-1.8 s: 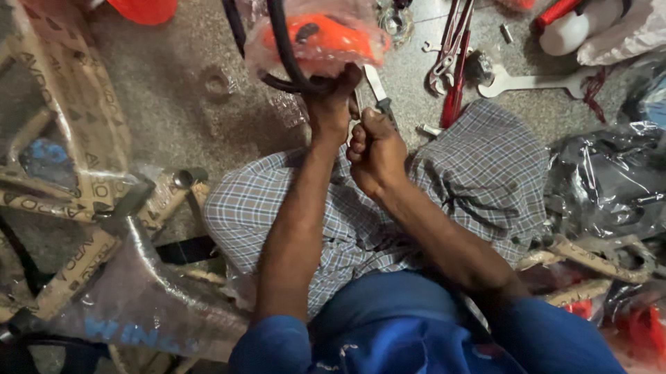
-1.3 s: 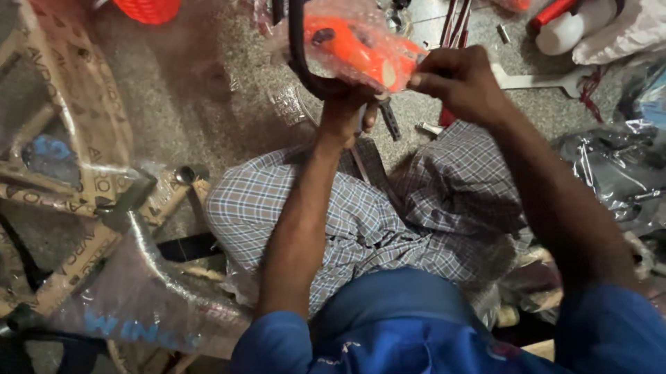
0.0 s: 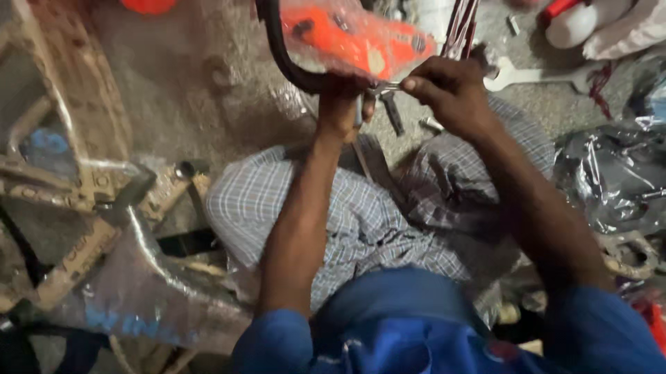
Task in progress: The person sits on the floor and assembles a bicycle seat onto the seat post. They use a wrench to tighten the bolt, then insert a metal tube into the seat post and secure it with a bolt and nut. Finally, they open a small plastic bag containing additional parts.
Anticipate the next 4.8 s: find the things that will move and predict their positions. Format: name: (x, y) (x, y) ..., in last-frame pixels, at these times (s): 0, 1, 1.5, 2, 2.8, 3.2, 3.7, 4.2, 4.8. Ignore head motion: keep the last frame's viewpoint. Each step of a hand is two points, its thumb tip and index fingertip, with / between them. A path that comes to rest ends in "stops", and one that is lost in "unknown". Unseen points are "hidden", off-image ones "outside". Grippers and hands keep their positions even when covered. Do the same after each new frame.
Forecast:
small steel wrench: (393, 87) (404, 92) (388, 112) (392, 102) (418, 79) (401, 84) (385, 104) (403, 85) (377, 110)
left hand: (361, 80)/(364, 78) (374, 80)/(373, 75) (357, 71)/(363, 69) (376, 82)/(363, 70) (378, 86)/(378, 82) (372, 72)/(376, 71) (371, 69)/(370, 80) (373, 74)/(377, 73) (376, 77)/(379, 88)
right hand: (405, 86)/(408, 86) (412, 97)/(417, 93) (398, 114)/(394, 122) (390, 104)/(389, 102) (427, 78)/(426, 74) (413, 83)/(421, 88) (384, 99)/(383, 100) (416, 80)/(420, 84) (389, 125)/(384, 134)

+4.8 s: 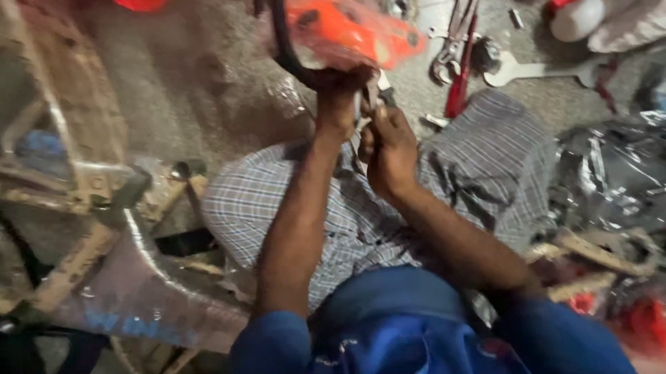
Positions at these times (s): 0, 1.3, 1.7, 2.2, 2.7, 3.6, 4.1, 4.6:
orange bubble-wrapped seat part with black tube frame and post: (343, 34) (336, 34) (337, 33) (336, 24) (345, 35) (343, 39) (320, 29) (330, 37)
small steel wrench: (371, 106) (389, 78) (385, 81) (374, 98) (394, 81) (393, 85) (375, 97) (383, 77)
left hand: (370, 72)/(374, 83) (355, 67)/(361, 66) (351, 64)/(359, 61) (361, 65)/(366, 69) (368, 72)/(368, 67) (362, 77)/(360, 68) (347, 63)/(354, 66) (349, 69)/(351, 62)
right hand: (384, 121)/(380, 131) (406, 72)/(411, 79) (396, 88)/(394, 86) (389, 106)/(381, 111) (407, 87)/(412, 96) (406, 86)/(407, 89) (388, 102)/(386, 108) (400, 76)/(403, 82)

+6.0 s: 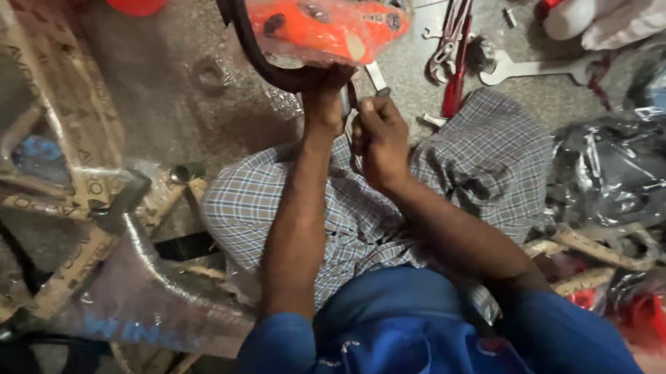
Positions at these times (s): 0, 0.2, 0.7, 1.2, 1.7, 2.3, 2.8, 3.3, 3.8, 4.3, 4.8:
orange bubble-wrapped seat part with black tube frame and post: (325, 31) (332, 34) (341, 32) (337, 30) (334, 30) (321, 23) (533, 61) outside outside (658, 27) (658, 27)
small steel wrench: (353, 116) (383, 83) (388, 92) (388, 80) (379, 79) (397, 121) hidden hidden hidden hidden (375, 154)
black plastic-wrapped seat part with tube frame: (609, 168) (609, 168) (609, 168) (609, 168) (609, 168) (609, 168) (609, 168) (609, 168) (609, 168) (614, 177) (654, 231)
left hand: (348, 71)/(346, 59) (353, 68)/(352, 67) (365, 78)/(361, 73) (355, 69)/(357, 68) (356, 70)/(356, 69) (362, 56)/(353, 55) (496, 109)/(483, 108) (646, 119)/outside (623, 101)/(639, 71) (422, 139)/(422, 133) (356, 191)/(354, 187)
right hand: (372, 109)/(367, 117) (391, 83)/(391, 89) (393, 87)/(390, 96) (401, 79)/(400, 90) (389, 82)/(391, 85) (395, 119)/(393, 121) (580, 121)/(595, 77) outside unknown

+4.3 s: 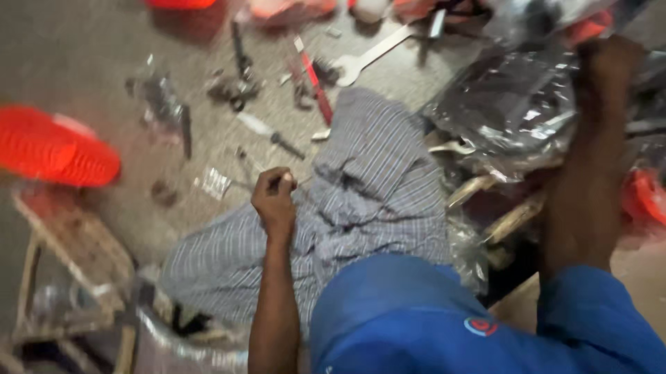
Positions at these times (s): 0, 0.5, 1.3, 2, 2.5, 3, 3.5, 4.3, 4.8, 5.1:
black plastic-wrapped seat part with tube frame: (515, 104) (450, 162) (214, 252) (157, 153) (116, 134) (125, 124) (140, 128) (155, 129) stops
silver bolt: hidden hidden hidden (166, 206) (164, 142) (178, 143) (202, 157) (208, 160) stops
small silver nut: hidden hidden hidden (175, 194) (178, 136) (185, 137) (212, 153) (219, 153) stops
left hand: (287, 177)/(285, 172) (246, 240)/(245, 238) (168, 347)/(140, 326) (170, 214)/(152, 204) (161, 145)/(144, 140) (179, 145)/(172, 138) (198, 159)/(189, 150) (208, 163)/(202, 156) (208, 167)/(203, 161) (210, 169)/(204, 164)
right hand: (580, 58)/(587, 49) (479, 134)/(481, 112) (236, 264)/(226, 259) (187, 212)/(183, 197) (181, 139)/(175, 130) (189, 134)/(184, 129) (207, 143)/(212, 148) (219, 146)/(224, 150) (223, 153)/(219, 148) (221, 157)/(217, 153)

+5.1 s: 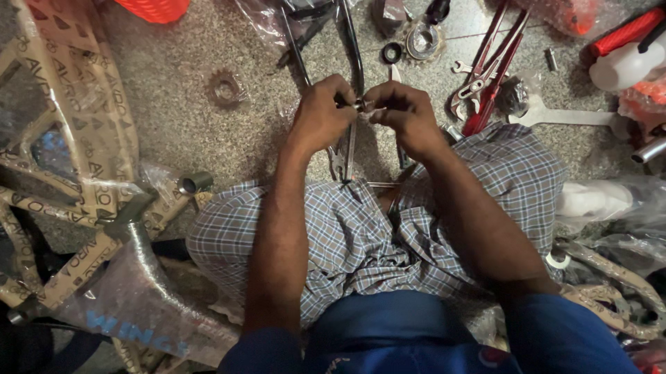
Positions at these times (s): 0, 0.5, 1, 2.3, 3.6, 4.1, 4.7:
black plastic-wrapped seat part with tube frame: (315, 26) (320, 40) (315, 37) (313, 36) (309, 45) stops
silver bolt: (358, 105) (358, 111) (358, 108) (372, 108) hidden hidden hidden
left hand: (349, 113)/(347, 104) (349, 110)/(347, 102) (349, 114)/(346, 107) (350, 114)/(346, 110) (294, 56)/(296, 48) (359, 80)/(354, 68) (353, 73)/(351, 65)
right hand: (372, 110)/(367, 101) (373, 108)/(371, 106) (377, 108)/(373, 104) (375, 110)/(374, 100) (383, 117)/(384, 117) (382, 116)/(382, 113) (373, 113)/(381, 107)

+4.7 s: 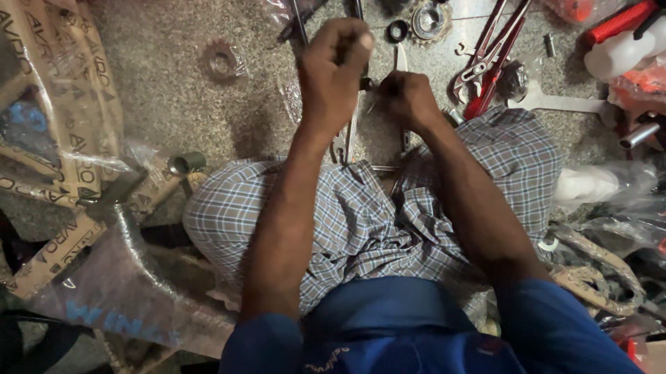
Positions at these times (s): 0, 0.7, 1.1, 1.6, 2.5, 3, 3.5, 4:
black plastic-wrapped seat part with tube frame: (323, 12) (328, 8) (342, 6) (324, 16) (322, 19) (357, 11) (438, 45) (424, 45)
left hand: (369, 44)/(366, 36) (358, 112)/(350, 70) (399, 82)/(387, 69) (398, 88)/(394, 87) (398, 85)/(396, 81) (426, 63)/(419, 59) (453, 166)/(438, 121) (442, 175)/(424, 149)
right hand: (376, 94)/(384, 88) (386, 97)/(385, 93) (446, 35)/(432, 42) (439, 35)/(438, 62) (437, 34)/(433, 62) (518, 27)/(475, 51) (562, 42)/(440, 110) (460, 89)/(436, 140)

